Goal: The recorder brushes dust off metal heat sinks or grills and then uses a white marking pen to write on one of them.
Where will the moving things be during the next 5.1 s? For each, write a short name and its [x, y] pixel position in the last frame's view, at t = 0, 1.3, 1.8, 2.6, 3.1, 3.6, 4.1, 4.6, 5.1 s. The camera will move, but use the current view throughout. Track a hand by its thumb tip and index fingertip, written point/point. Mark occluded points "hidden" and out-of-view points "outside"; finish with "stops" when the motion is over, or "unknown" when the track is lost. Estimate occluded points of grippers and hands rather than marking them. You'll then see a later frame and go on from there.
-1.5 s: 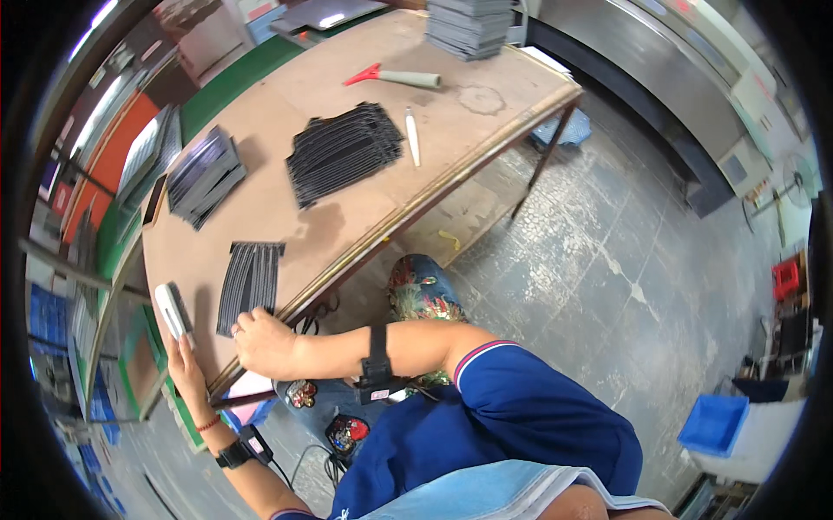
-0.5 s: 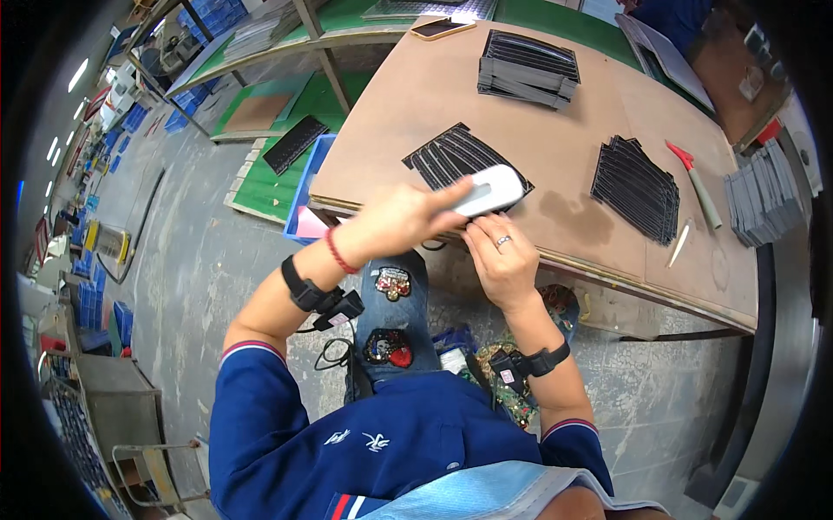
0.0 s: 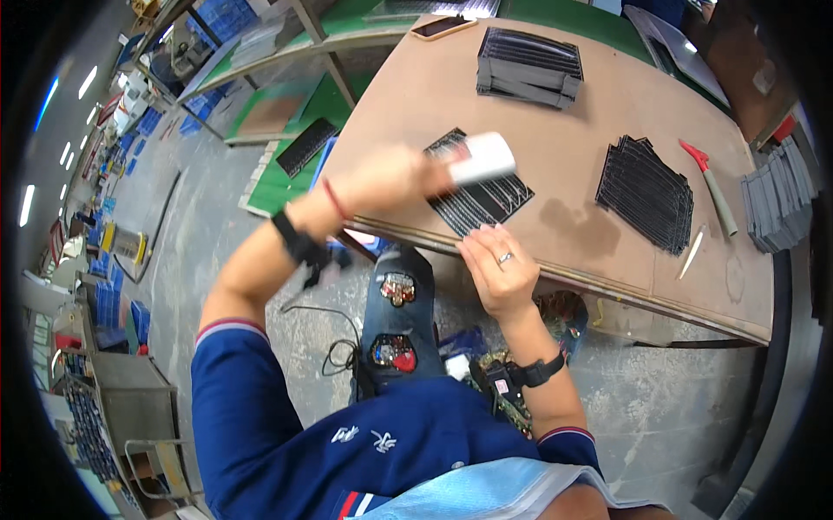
white and grey hand brush: [466, 164] [417, 157] [452, 210] [476, 186] [445, 136] [391, 127] [417, 145] [480, 187] [425, 116]
black panel of curved strips: [474, 194] [459, 187] [454, 176] [458, 167] [466, 186] [456, 185] [457, 176] [458, 167] [459, 184]
left hand: [444, 191]/[461, 168] [405, 189]/[417, 165] [435, 243]/[455, 202] [463, 211]/[477, 177] [438, 158]/[442, 131] [391, 151]/[391, 123] [408, 174]/[419, 144] [465, 212]/[483, 180] [420, 134]/[423, 112]

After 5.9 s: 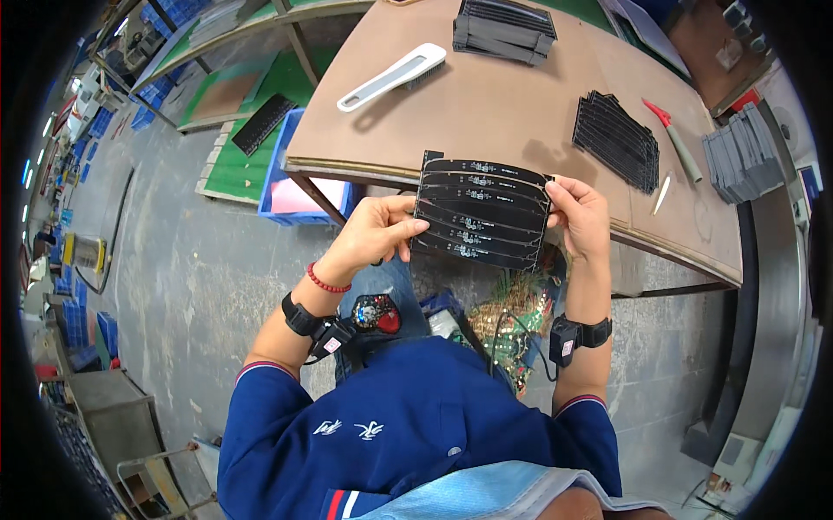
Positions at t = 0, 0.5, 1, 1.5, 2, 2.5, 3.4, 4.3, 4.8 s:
white and grey hand brush: [393, 78] [393, 78] [393, 78] [393, 78] [393, 78] [393, 78] [393, 78] [415, 84] [408, 81]
black panel of curved strips: [482, 212] [488, 219] [486, 218] [487, 220] [488, 219] [488, 222] [616, 140] [611, 134] [611, 134]
black panel with blue streak: [508, 16] [508, 16] [508, 16] [508, 16] [508, 16] [508, 16] [508, 16] [507, 17] [491, 126]
left hand: [427, 227]/[436, 212] [428, 231]/[440, 220] [424, 223]/[439, 217] [423, 226]/[439, 218] [427, 225]/[442, 217] [427, 226]/[439, 219] [377, 115]/[361, 94] [375, 121]/[365, 97] [378, 120]/[366, 104]
right hand: [552, 187]/[546, 184] [556, 195]/[550, 189] [552, 191]/[548, 186] [550, 196]/[548, 189] [552, 193]/[549, 188] [547, 203]/[546, 192] [617, 181]/[625, 159] [548, 53]/[549, 36] [545, 189]/[546, 173]

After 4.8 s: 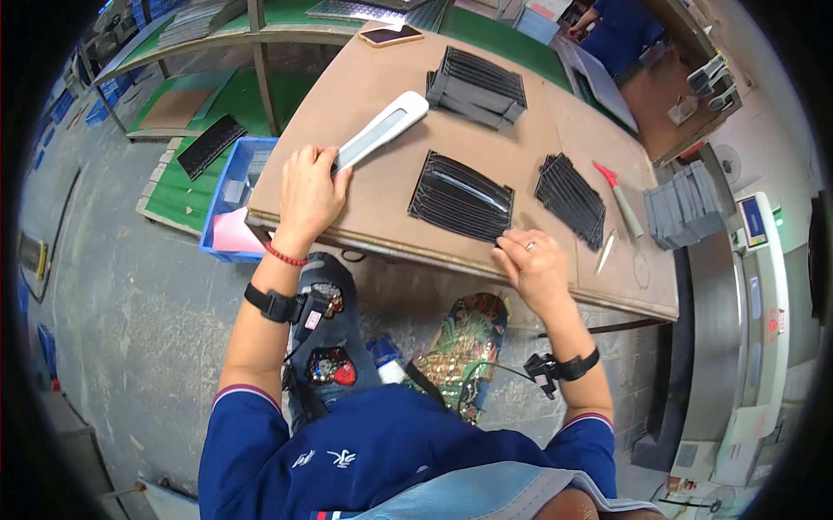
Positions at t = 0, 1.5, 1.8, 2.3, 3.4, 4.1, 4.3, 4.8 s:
white and grey hand brush: [377, 133] [432, 138] [458, 166] [446, 151] [389, 144] [425, 231] [365, 139] [393, 157]
left hand: [347, 175]/[337, 156] [447, 163]/[437, 159] [463, 192]/[467, 176] [459, 181]/[467, 166] [402, 182]/[405, 165] [414, 258]/[430, 232] [377, 177]/[379, 158] [403, 196]/[411, 176]
right hand: [504, 256]/[507, 242] [484, 263]/[496, 250] stops

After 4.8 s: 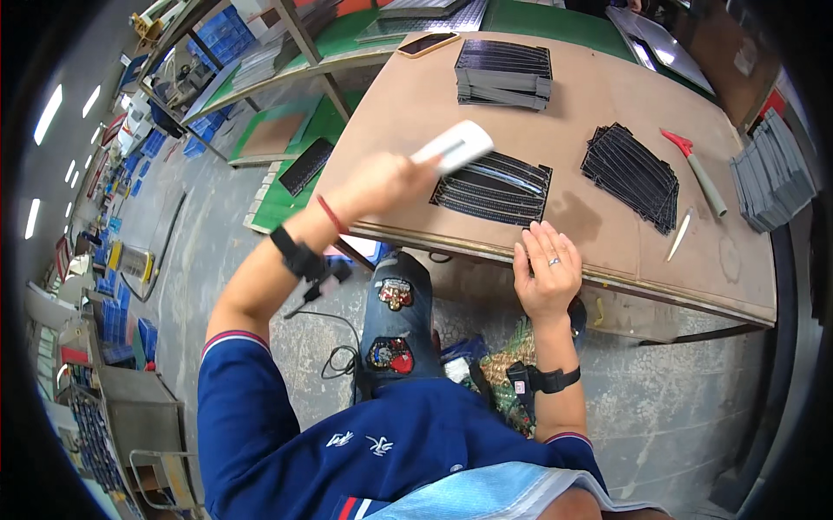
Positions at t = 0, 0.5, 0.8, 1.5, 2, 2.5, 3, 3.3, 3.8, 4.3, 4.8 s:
white and grey hand brush: [440, 153] [501, 201] [457, 152] [417, 132] [413, 125] [359, 132] [354, 134] [365, 137] [439, 173] [439, 124] [507, 219]
black panel with blue streak: [492, 188] [499, 175] [492, 189] [491, 185] [492, 186] [503, 184] [469, 184] [479, 189] [475, 201] [475, 193] [482, 183]
left hand: [435, 187]/[445, 167] [472, 209]/[486, 195] [444, 178]/[447, 169] [418, 165]/[423, 151] [403, 146]/[406, 135] [353, 168]/[349, 153] [348, 168]/[348, 153] [356, 172]/[354, 158] [416, 201]/[421, 172] [429, 157]/[434, 133] [469, 214]/[491, 186]
right hand: [525, 247]/[531, 236] [526, 250]/[533, 239] [523, 247]/[531, 238] [528, 248]/[534, 238] [527, 246]/[532, 238] [449, 205]/[481, 184] [485, 246]/[473, 235] [441, 256]/[444, 227] [472, 264]/[463, 258] [469, 265]/[460, 260] [465, 266]/[461, 259]

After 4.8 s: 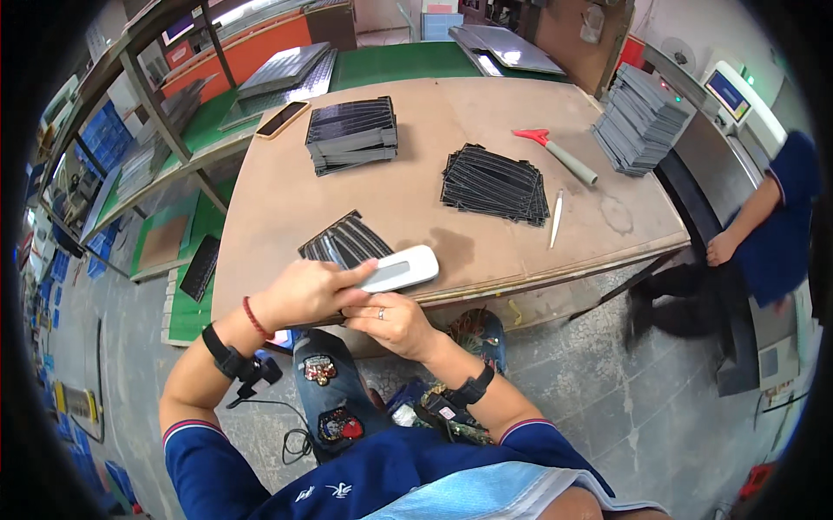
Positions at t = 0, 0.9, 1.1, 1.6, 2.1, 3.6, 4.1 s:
white and grey hand brush: [383, 273] [339, 226] [315, 220] [381, 272] [327, 257] [380, 255] [359, 266]
black panel with blue streak: [349, 250] [358, 265] [349, 265] [345, 254] [357, 268] [347, 247] [348, 248]
left hand: [347, 281]/[358, 249] [326, 254]/[329, 230] [312, 247]/[312, 223] [352, 281]/[355, 250] [311, 286]/[310, 257] [354, 268]/[354, 236] [342, 298]/[339, 263]

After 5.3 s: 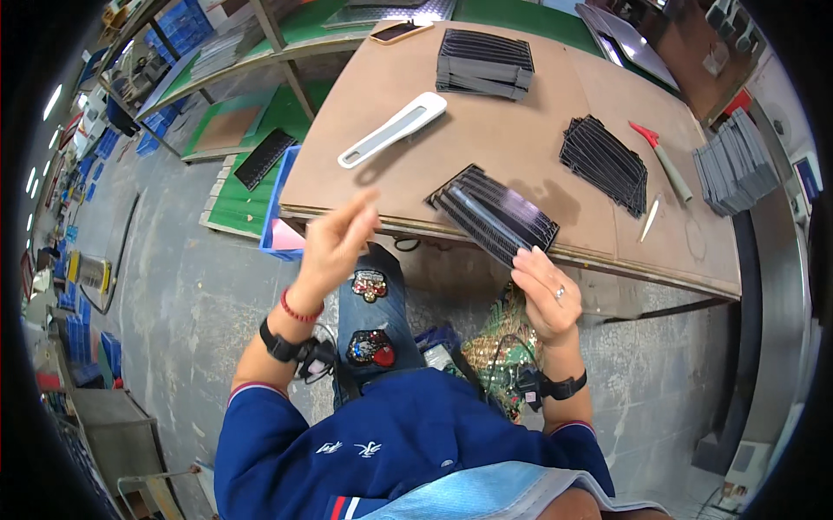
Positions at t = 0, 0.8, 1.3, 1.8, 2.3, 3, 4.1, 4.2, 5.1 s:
black panel with blue streak: [495, 216] [493, 244] [493, 245] [492, 246] [488, 241] [489, 239] stops
white pen-shaped tool: [648, 220] [648, 220] [648, 220] [648, 220] [648, 220] [654, 231] [588, 267] [589, 269] [582, 267]
left hand: [370, 212]/[374, 196] [436, 254]/[448, 261] [437, 250]/[446, 261] [435, 256]/[443, 262] [438, 263]/[448, 255] [441, 263]/[449, 257] unknown
right hand: [522, 281]/[520, 274] [554, 292]/[554, 280] [545, 293]/[541, 284] [543, 293]/[539, 285] [673, 246]/[672, 233] [669, 225]/[662, 205] [558, 260]/[558, 257] [559, 259]/[557, 257] [545, 260]/[544, 261]

